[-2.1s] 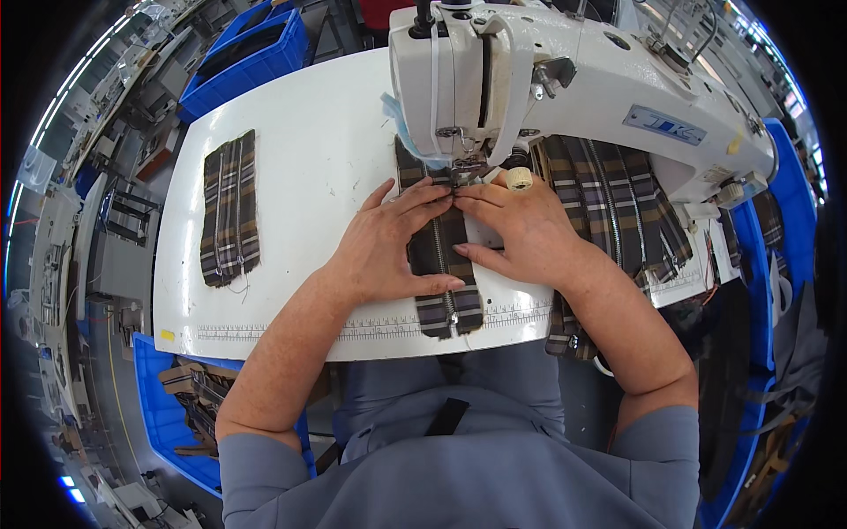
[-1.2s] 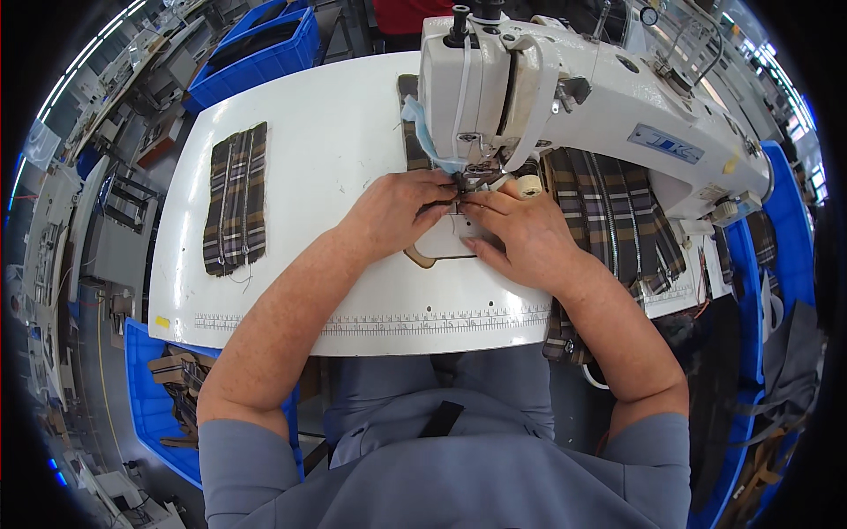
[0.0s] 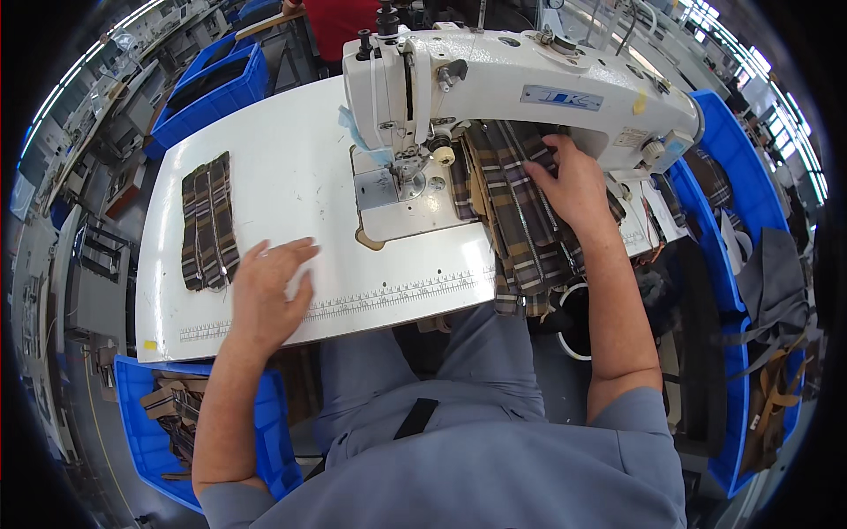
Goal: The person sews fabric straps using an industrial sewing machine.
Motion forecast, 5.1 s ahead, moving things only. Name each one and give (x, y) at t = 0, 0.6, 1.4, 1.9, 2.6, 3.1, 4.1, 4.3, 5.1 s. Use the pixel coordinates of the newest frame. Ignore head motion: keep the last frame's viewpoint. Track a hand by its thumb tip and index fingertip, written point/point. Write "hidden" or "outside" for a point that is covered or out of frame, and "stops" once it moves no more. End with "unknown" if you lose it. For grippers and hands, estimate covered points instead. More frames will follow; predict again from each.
plaid zippered fabric strap: (556, 205) (409, 288) (399, 276) (390, 241) (376, 183) (351, 140) (359, 291) (346, 312) (403, 273)
left hand: (302, 276)/(308, 250) (395, 238)/(382, 197) (392, 231)/(392, 197) (399, 244)/(392, 203) (399, 241)/(393, 203) (383, 195)/(385, 180) (342, 315)/(331, 278) (360, 310)/(353, 264) (410, 298)/(388, 216)
right hand: (524, 173)/(550, 141) (441, 272)/(434, 244) (415, 238)/(410, 202) (415, 242)/(409, 199) (415, 241)/(410, 198) (415, 233)/(413, 201) (420, 219)/(416, 201) (420, 219)/(418, 203) (418, 239)/(408, 206)

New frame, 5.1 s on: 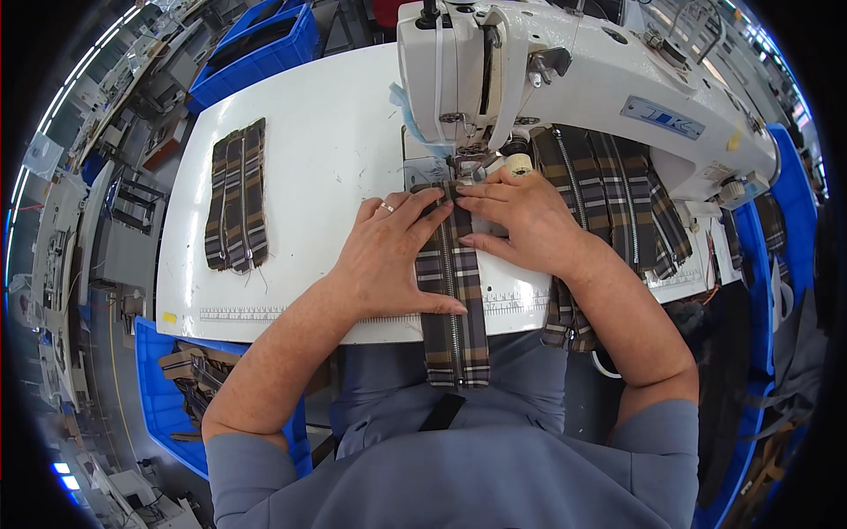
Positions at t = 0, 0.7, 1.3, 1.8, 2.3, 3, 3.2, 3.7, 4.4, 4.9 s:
plaid zippered fabric strap: (449, 282) (445, 270) (441, 238) (433, 184) (411, 128) (393, 118) (281, 149) (241, 200) stops
plaid zippered fabric strap: hidden hidden hidden hidden hidden (592, 221) (596, 225) (572, 253) (444, 285) (445, 282)
left hand: (451, 306)/(438, 210) (452, 282)/(440, 187) (449, 272)/(450, 205) (442, 246)/(446, 222) (436, 193)/(437, 174) (386, 181)/(398, 172) (280, 208)/(289, 195) (377, 259)/(378, 217) (440, 216)/(441, 189) (445, 222)/(445, 184)
right hand: (470, 242)/(463, 203) (465, 234)/(464, 194) (465, 236)/(465, 195) (466, 236)/(465, 194) (466, 233)/(466, 197) (584, 179)/(605, 155) (576, 199)/(606, 170) (556, 211)/(579, 191) (465, 247)/(465, 211) (463, 236)/(467, 195)

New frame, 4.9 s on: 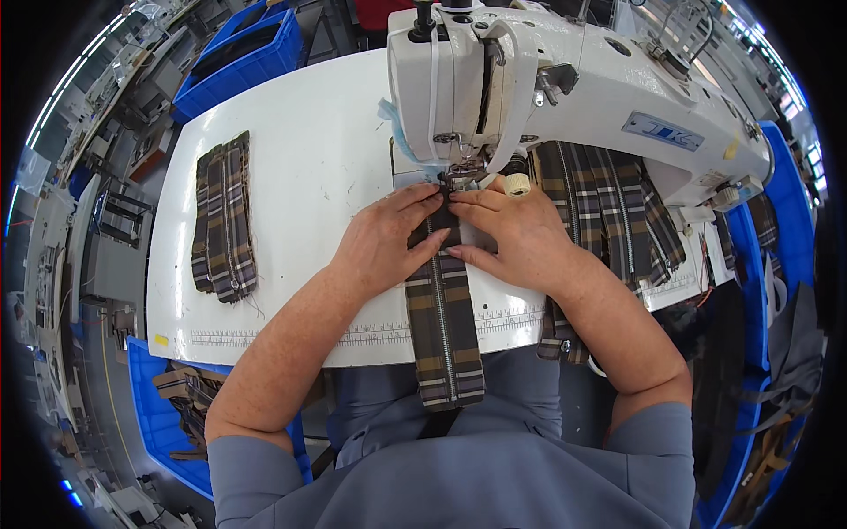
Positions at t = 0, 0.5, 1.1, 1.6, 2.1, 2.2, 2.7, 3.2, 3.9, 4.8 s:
plaid zippered fabric strap: (439, 298) (436, 255) (423, 188) (392, 132) (388, 160) (377, 182) (431, 300) (435, 299) (434, 271) (413, 161)
left hand: (437, 236)/(436, 197) (440, 241)/(439, 201) (440, 242)/(439, 205) (435, 220)/(436, 187) (401, 213)/(391, 185) (368, 244)/(359, 217) (403, 322)/(423, 292) (432, 312)/(435, 212) (435, 297)/(441, 205) (436, 256)/(442, 215)
right hand: (457, 251)/(459, 209) (457, 250)/(457, 206) (458, 249)/(457, 207) (458, 246)/(459, 211) (462, 236)/(458, 209) (462, 235)/(459, 210) (457, 250)/(448, 223) (455, 264)/(456, 224) (457, 252)/(460, 208) (456, 251)/(459, 210)

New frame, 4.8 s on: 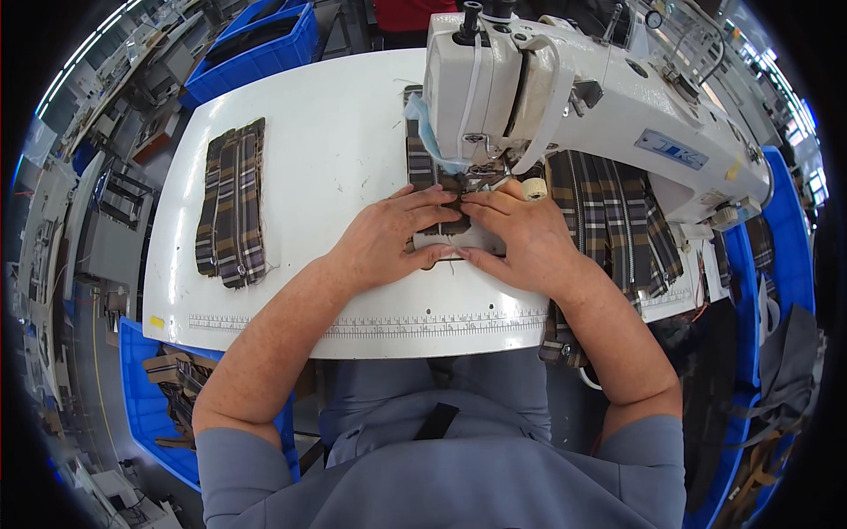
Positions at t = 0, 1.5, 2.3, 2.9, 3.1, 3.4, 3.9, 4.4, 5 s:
plaid zippered fabric strap: (427, 161) (248, 201) stops
plaid zippered fabric strap: hidden (621, 248) (450, 313) (442, 295) (442, 296) (445, 298) (444, 242) (435, 183) (411, 126)
left hand: (445, 256)/(454, 217) (331, 279)/(350, 255) (448, 241)/(438, 190) (450, 236)/(444, 198) (451, 236)/(448, 198) (453, 237)/(452, 197) (450, 240)/(452, 198) (450, 240)/(451, 201) (443, 206)/(440, 185)
right hand: (466, 252)/(470, 213) (619, 202)/(645, 182) (484, 303)/(485, 277) (469, 253)/(471, 214) (470, 251)/(473, 213) (469, 253)/(470, 213) (469, 257)/(469, 211) (468, 255)/(469, 210) (469, 247)/(469, 214)

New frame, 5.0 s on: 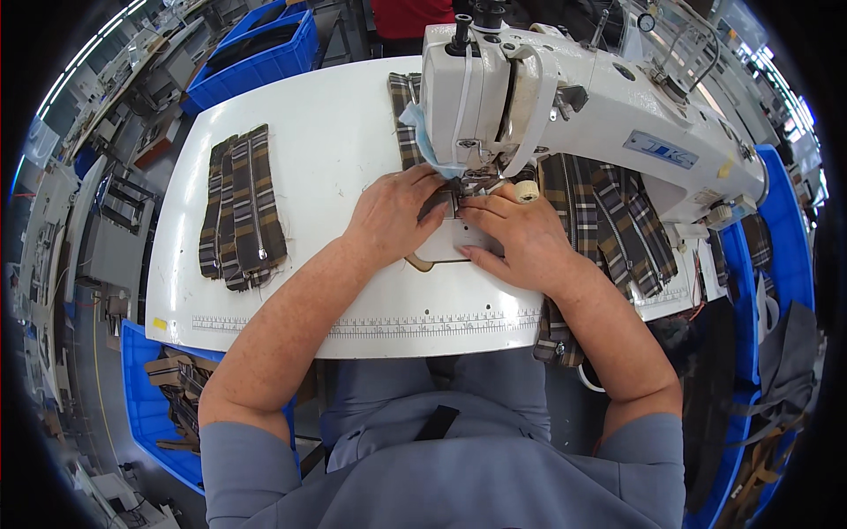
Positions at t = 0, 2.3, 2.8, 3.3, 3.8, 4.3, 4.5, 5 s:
plaid zippered fabric strap: (409, 132) (441, 260) (433, 199) (412, 141) (392, 130) (261, 207) (261, 214) (261, 214)
plaid zippered fabric strap: hidden hidden hidden hidden (570, 254) (570, 254) (578, 252) (452, 294)
left hand: (441, 210)/(437, 189) (440, 284)/(447, 210) (444, 272)/(444, 214) (437, 221)/(446, 197) (408, 191)/(417, 193) (255, 278)/(261, 259) (341, 271)/(343, 238) (456, 236)/(441, 189)
right hand: (466, 250)/(466, 217) (466, 254)/(468, 215) (465, 252)/(467, 214) (468, 246)/(471, 218) (558, 197)/(585, 180) (568, 210)/(598, 199) (580, 205)/(595, 220) (472, 273)/(487, 253)

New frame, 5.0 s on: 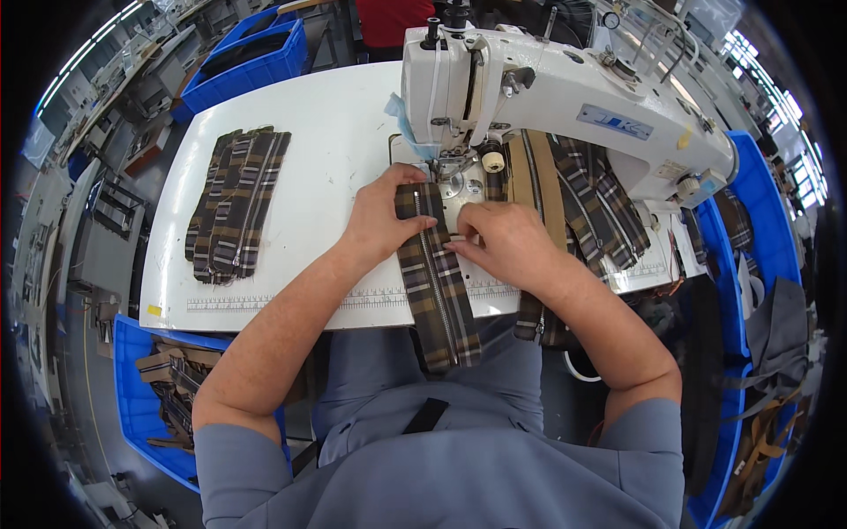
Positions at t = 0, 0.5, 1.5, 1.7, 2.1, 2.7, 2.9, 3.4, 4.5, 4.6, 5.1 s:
plaid zippered fabric strap: (434, 275) (423, 272) (418, 213) (415, 191) (401, 142) (389, 130) (369, 169) (404, 287) (425, 282) (425, 282) (421, 249)
left hand: (436, 218)/(421, 177) (422, 215)/(424, 193) (429, 228)/(427, 196) (428, 223)/(426, 198) (425, 203)/(424, 188) (407, 179)/(403, 165) (359, 223)/(356, 198) (371, 292)/(390, 270) (420, 275)/(427, 200) unknown
right hand: (452, 251)/(466, 232) (443, 236)/(444, 200) (441, 235)/(444, 199) (443, 234)/(445, 198) (441, 234)/(446, 202) (446, 221)/(448, 204) (449, 216)/(450, 204) (447, 224)/(443, 207) (439, 244)/(444, 202) (440, 243)/(445, 202) (442, 237)/(447, 199)

